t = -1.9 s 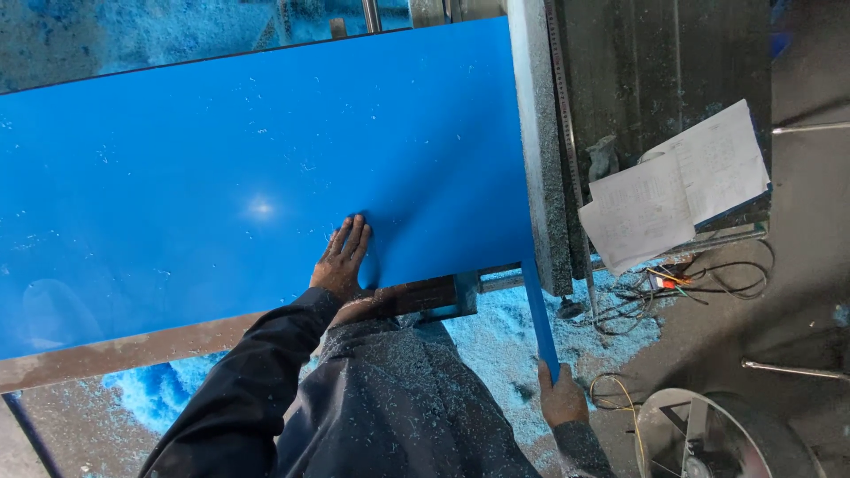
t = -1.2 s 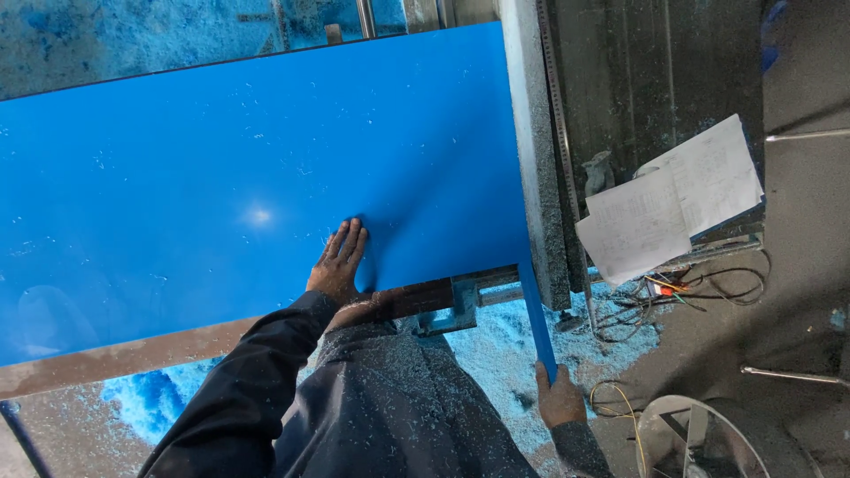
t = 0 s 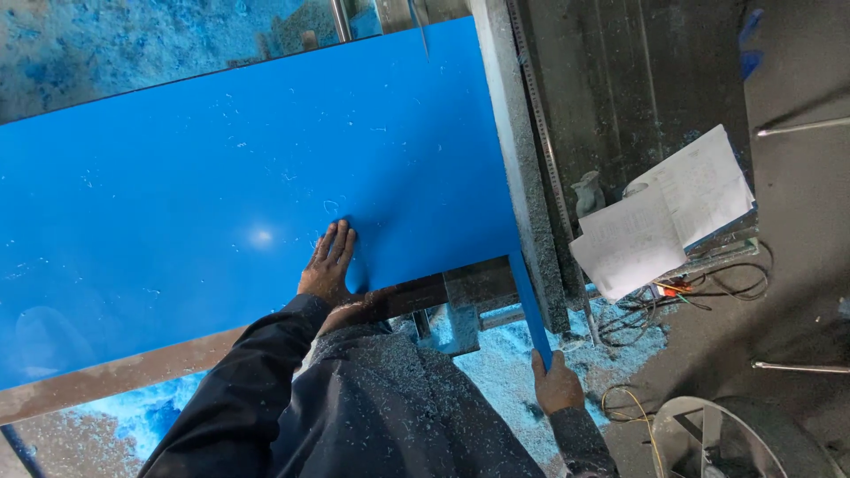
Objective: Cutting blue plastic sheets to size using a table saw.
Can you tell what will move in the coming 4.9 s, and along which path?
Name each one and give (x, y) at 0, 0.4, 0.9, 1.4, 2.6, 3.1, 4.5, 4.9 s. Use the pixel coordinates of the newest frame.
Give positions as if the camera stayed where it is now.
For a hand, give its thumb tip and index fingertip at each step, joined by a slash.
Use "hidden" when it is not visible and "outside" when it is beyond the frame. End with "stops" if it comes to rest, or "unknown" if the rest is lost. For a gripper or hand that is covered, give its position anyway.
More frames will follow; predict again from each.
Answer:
large blue plastic sheet: (252, 197) (253, 194) (251, 182) (247, 161) (238, 130) (232, 122) (242, 74) (236, 66)
blue plastic push stick: (530, 311) (528, 304) (526, 300) (517, 276) (509, 237) (505, 226) (496, 168) (496, 155)
brown metal sliding saw table: (179, 358) (180, 356) (179, 348) (178, 332) (166, 289) (163, 279) (142, 221) (136, 210)
left hand: (372, 294)/(352, 232) (369, 291)/(349, 227) (359, 285)/(344, 220) (345, 272)/(330, 201) (332, 237)/(315, 159) (327, 230)/(312, 148) (311, 176)/(292, 87) (311, 164)/(291, 74)
right hand: (537, 357)/(557, 353) (533, 349)/(557, 346) (530, 345)/(553, 344) (523, 322)/(546, 319) (512, 284)/(538, 281) (509, 272)/(537, 270) (500, 216)/(524, 224) (500, 203)/(523, 211)

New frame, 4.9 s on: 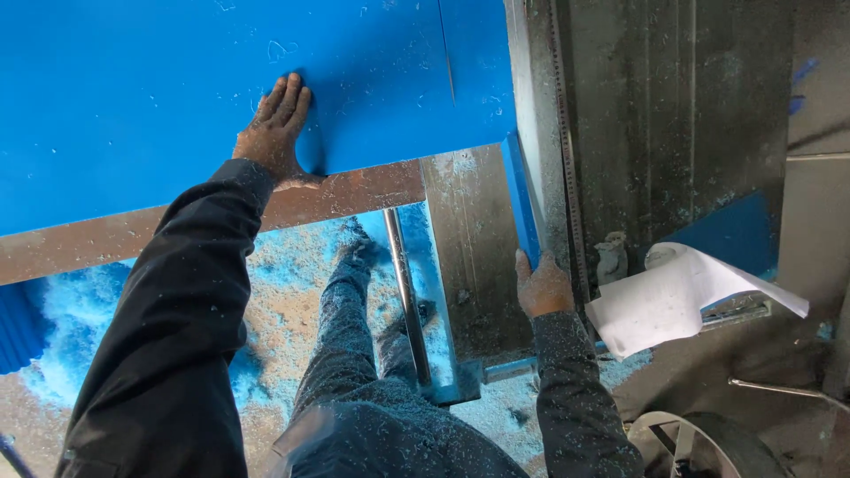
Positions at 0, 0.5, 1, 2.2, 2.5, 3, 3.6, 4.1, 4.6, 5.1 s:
large blue plastic sheet: (246, 80) (241, 66) (226, 33) outside outside outside outside (170, 16) (190, 61) (187, 159)
blue plastic push stick: (523, 202) (521, 192) (519, 149) (288, 55) outside (169, 3) (169, 3) (169, 3) (165, 94) (332, 224)
brown metal sliding saw table: (126, 235) (120, 227) (122, 188) (44, 149) outside outside (105, 146) (108, 180) (124, 226) (185, 314)
cut blue plastic strip: hidden hidden (481, 36) outside outside outside hidden hidden hidden hidden
left hand: (322, 189)/(308, 92) (322, 178)/(308, 82) (320, 148)/(303, 47) (214, 97)/(181, 32) (193, 55)/(182, 23) outside outside outside outside (151, 12)/outside
right hand: (521, 254)/(543, 261) (522, 244)/(542, 255) (521, 210)/(542, 225) (324, 158)/(347, 159) (264, 107)/(305, 97) (255, 85)/(255, 117) (273, 133)/(305, 158) (236, 144)/(265, 172) (222, 208)/(244, 209) (365, 293)/(400, 281)

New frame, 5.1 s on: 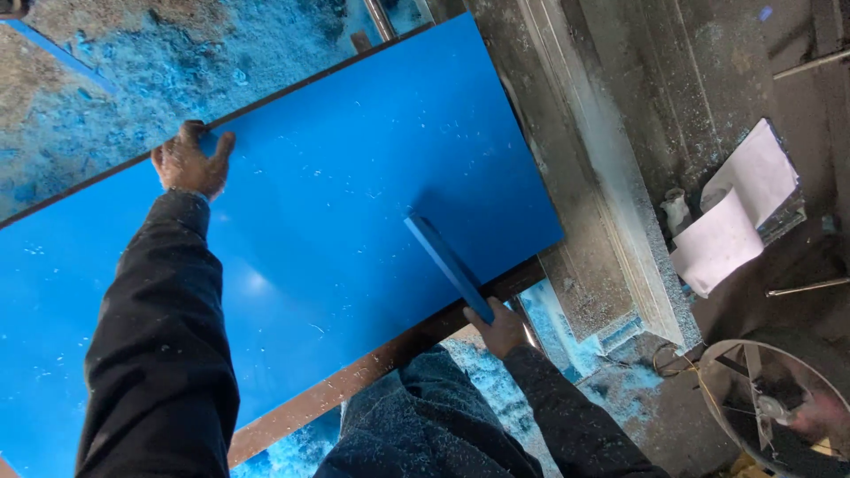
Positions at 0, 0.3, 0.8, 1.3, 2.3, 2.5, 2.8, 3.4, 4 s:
large blue plastic sheet: (292, 252) (294, 288) (297, 319) (303, 350) (326, 308) (323, 308) (324, 305) (332, 304) (334, 301)
blue plastic push stick: (450, 268) (475, 269) (482, 289) (495, 314) (523, 282) (521, 281) (520, 279) (531, 278) (527, 268)
brown metal sliding saw table: (345, 384) (358, 423) (359, 443) (369, 455) stops
left hand: (235, 140)/(205, 129) (264, 189)/(235, 171) (235, 275)/(195, 254) (88, 448)/(31, 468) (85, 408)/(79, 411) (79, 407)/(77, 406) (79, 407)/(75, 403) (85, 394)/(85, 392) (108, 411)/(83, 426)
right hand: (468, 317)/(488, 297) (489, 309)/(517, 293) (496, 325)/(529, 311) (509, 351)/(543, 335) (535, 322)/(565, 314) (532, 319)/(561, 310) (531, 317)/(561, 307) (537, 318)/(569, 310) (535, 304)/(565, 294)

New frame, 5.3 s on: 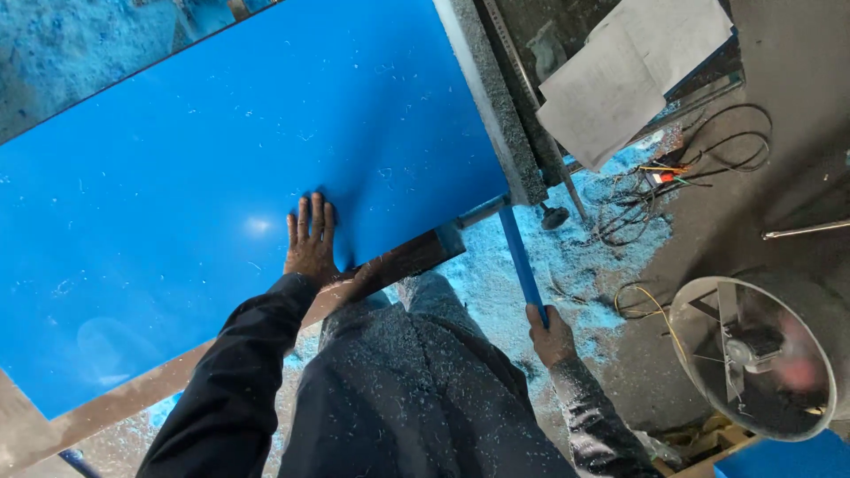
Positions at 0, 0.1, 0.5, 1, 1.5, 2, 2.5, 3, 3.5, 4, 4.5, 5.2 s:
large blue plastic sheet: (239, 179) (242, 178) (248, 182) (246, 176) (221, 194) (221, 197) (218, 191) (224, 175) (222, 170) (223, 158) (226, 146) (207, 123)
blue plastic push stick: (523, 266) (528, 261) (525, 265) (529, 265) (528, 273) (532, 265) (527, 261) (524, 253) (521, 250) (514, 236) (503, 223) (495, 199)
brown metal sliding saw table: (186, 370) (198, 366) (207, 369) (205, 365) (197, 371) (198, 367) (195, 360) (195, 350) (193, 348) (186, 341) (176, 330) (156, 306)
left hand: (362, 269)/(325, 205) (361, 270)/(327, 208) (362, 277)/(329, 216) (361, 276)/(328, 215) (358, 280)/(329, 220) (357, 277)/(327, 217) (358, 278)/(324, 213) (353, 276)/(318, 203) (350, 274)/(315, 199) (342, 265)/(306, 189) (334, 249)/(292, 175) (320, 231)/(279, 150)
right hand: (527, 309)/(532, 321) (537, 303)/(538, 316) (536, 302)/(538, 318) (542, 309)/(545, 320) (541, 311)/(546, 330) (546, 304)/(553, 321) (541, 302)/(549, 316) (537, 295)/(541, 303) (534, 290)/(542, 304) (527, 281)/(536, 292) (514, 266)/(523, 280) (506, 242)/(521, 248)

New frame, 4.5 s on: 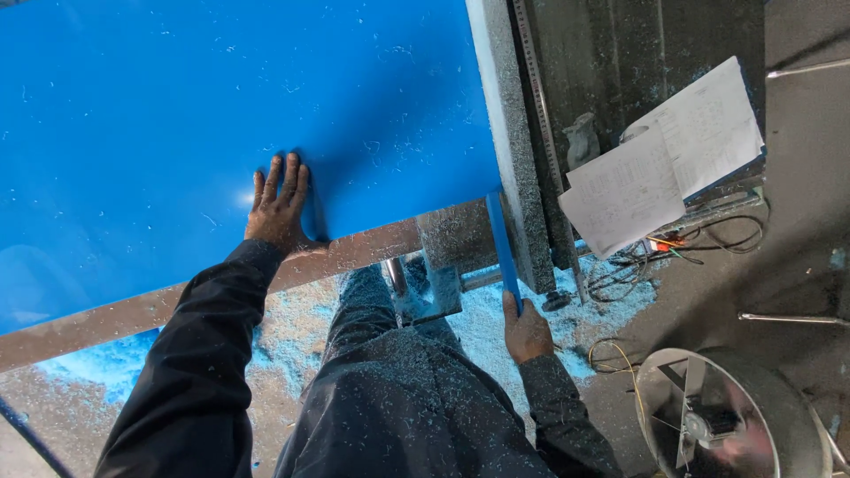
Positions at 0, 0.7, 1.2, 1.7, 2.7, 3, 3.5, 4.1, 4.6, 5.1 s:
large blue plastic sheet: (239, 126) (223, 98) (214, 80) (209, 57) (199, 2) outside outside outside outside outside
blue plastic push stick: (505, 254) (500, 227) (496, 206) (490, 182) (482, 125) (478, 100) (473, 70) outside outside (353, 81)
brown metal sliding saw table: (153, 311) (137, 283) (134, 263) (119, 236) (103, 181) (96, 161) (83, 135) (66, 74) (27, 33) (28, 62)
left hand: (331, 250)/(302, 167) (320, 229)/(293, 139) (312, 211)/(285, 118) (303, 186)/(278, 90) (291, 139)/(261, 31) (284, 120)/(254, 8) (276, 96)/outside (270, 42)/outside (250, 23)/outside (240, 17)/outside
right hand: (508, 300)/(513, 313) (505, 275)/(517, 280) (502, 253)/(513, 268) (497, 232)/(511, 243) (491, 181)/(508, 203) (488, 160)/(505, 181) (483, 138)/(497, 170) (471, 25)/(489, 67) outside/(479, 56) (367, 171)/(370, 190)

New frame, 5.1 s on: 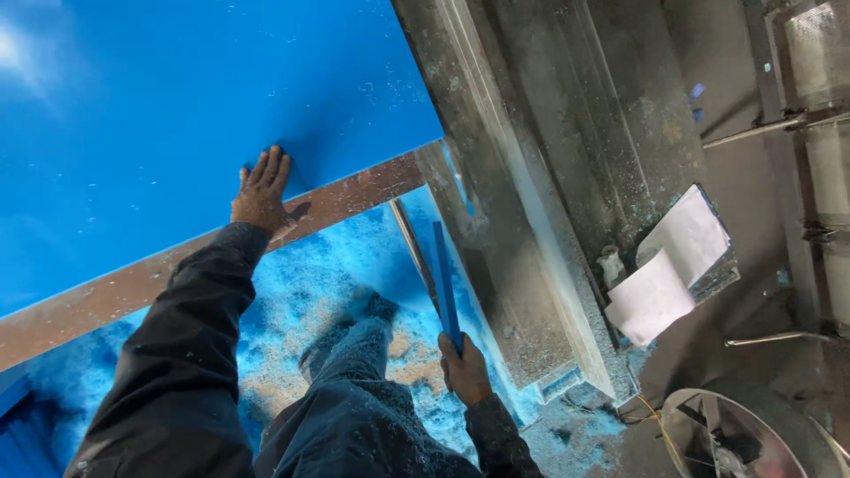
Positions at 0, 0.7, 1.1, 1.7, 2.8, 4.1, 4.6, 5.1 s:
large blue plastic sheet: (206, 117) (146, 79) (162, 104) (150, 116) (214, 193) (233, 339) (257, 366) (295, 356)
blue plastic push stick: (448, 289) (254, 142) (178, 146) (178, 146) (215, 264) (403, 346) (417, 382) (448, 376)
brown metal sliding saw table: (139, 285) (159, 230) (136, 271) (143, 295) (217, 357) outside outside outside
left hand: (308, 205)/(288, 155) (160, 112)/(144, 96) (153, 33)/outside (113, 30)/outside (138, 72)/(89, 48) (162, 331)/(120, 313) outside (24, 398)/(3, 406)
right hand: (443, 336)/(443, 347) (254, 209)/(285, 202) (257, 212)/(259, 235) (249, 236)/(262, 262) (251, 264)/(236, 228) (426, 386)/(443, 366) (442, 426)/(459, 397) (466, 420)/(489, 380)

